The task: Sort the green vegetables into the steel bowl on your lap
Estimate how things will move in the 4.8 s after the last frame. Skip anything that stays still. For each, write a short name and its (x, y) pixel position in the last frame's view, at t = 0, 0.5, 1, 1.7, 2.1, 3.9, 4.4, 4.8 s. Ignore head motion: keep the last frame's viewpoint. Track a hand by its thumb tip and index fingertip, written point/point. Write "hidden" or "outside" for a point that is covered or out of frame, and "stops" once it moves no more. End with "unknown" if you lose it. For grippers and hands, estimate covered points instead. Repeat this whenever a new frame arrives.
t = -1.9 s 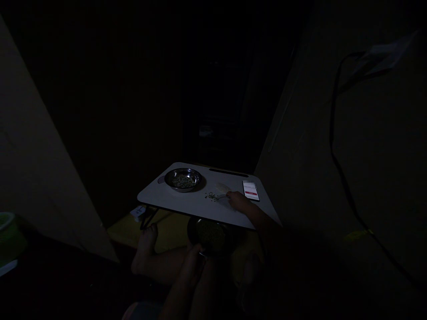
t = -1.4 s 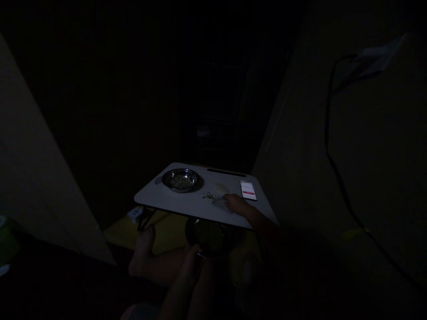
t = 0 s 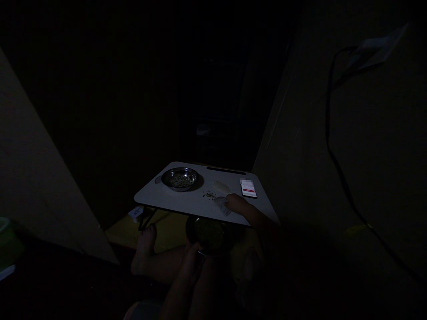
right hand: (225, 204)/(227, 204) (222, 205)/(224, 204) (224, 204)/(226, 204) (220, 205)/(222, 204) (216, 205)/(218, 204) (218, 208)/(220, 207) (217, 206)/(220, 205) (217, 204)/(219, 203)

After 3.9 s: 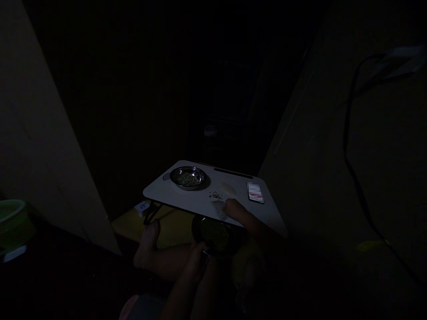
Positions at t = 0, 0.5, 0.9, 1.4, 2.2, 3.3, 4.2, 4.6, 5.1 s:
metal spoon: (220, 201) (221, 199) (220, 198) (230, 199) (225, 197) (219, 197) (212, 200) (213, 199) (227, 203)
right hand: (223, 209)/(226, 208) (223, 207)/(225, 206) (223, 205)/(224, 204) (235, 204)/(235, 203) (231, 202)/(231, 201) (224, 203)/(223, 203) (215, 206)/(212, 201) (213, 211)/(210, 206) (232, 209)/(230, 206)

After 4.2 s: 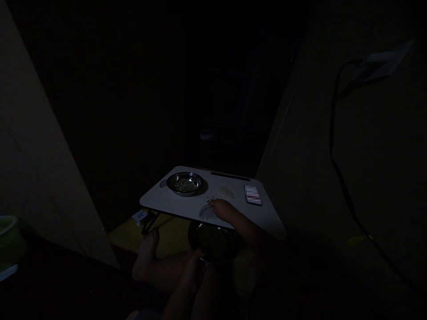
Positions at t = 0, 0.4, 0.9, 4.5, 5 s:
metal spoon: (209, 204) (211, 203) (225, 205) (222, 200) (218, 199)
left hand: (200, 247)/(196, 239) (160, 229)/(157, 230) (162, 230)/(158, 227) unknown
right hand: (213, 209)/(210, 204) (211, 215)/(208, 210) (230, 212)/(228, 209) (225, 205)/(227, 204) (221, 203)/(223, 203)

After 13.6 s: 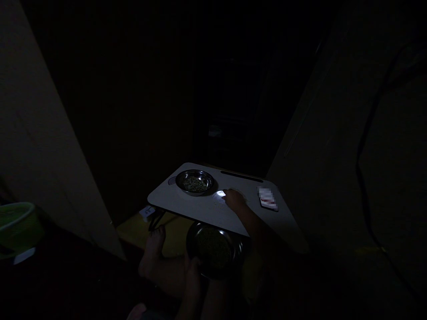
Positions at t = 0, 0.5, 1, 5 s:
metal spoon: (222, 194) (220, 196) (220, 197) (233, 204)
right hand: (224, 198)/(224, 195) (221, 202)/(219, 198) (222, 205)/(219, 199) (238, 212)/(236, 204)

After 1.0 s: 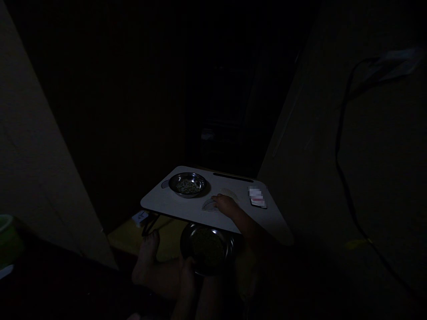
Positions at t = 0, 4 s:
metal spoon: (213, 198) (225, 204)
left hand: (190, 247)/(171, 235) (194, 256)/(193, 256)
right hand: (214, 206)/(212, 201) (230, 212)/(229, 205)

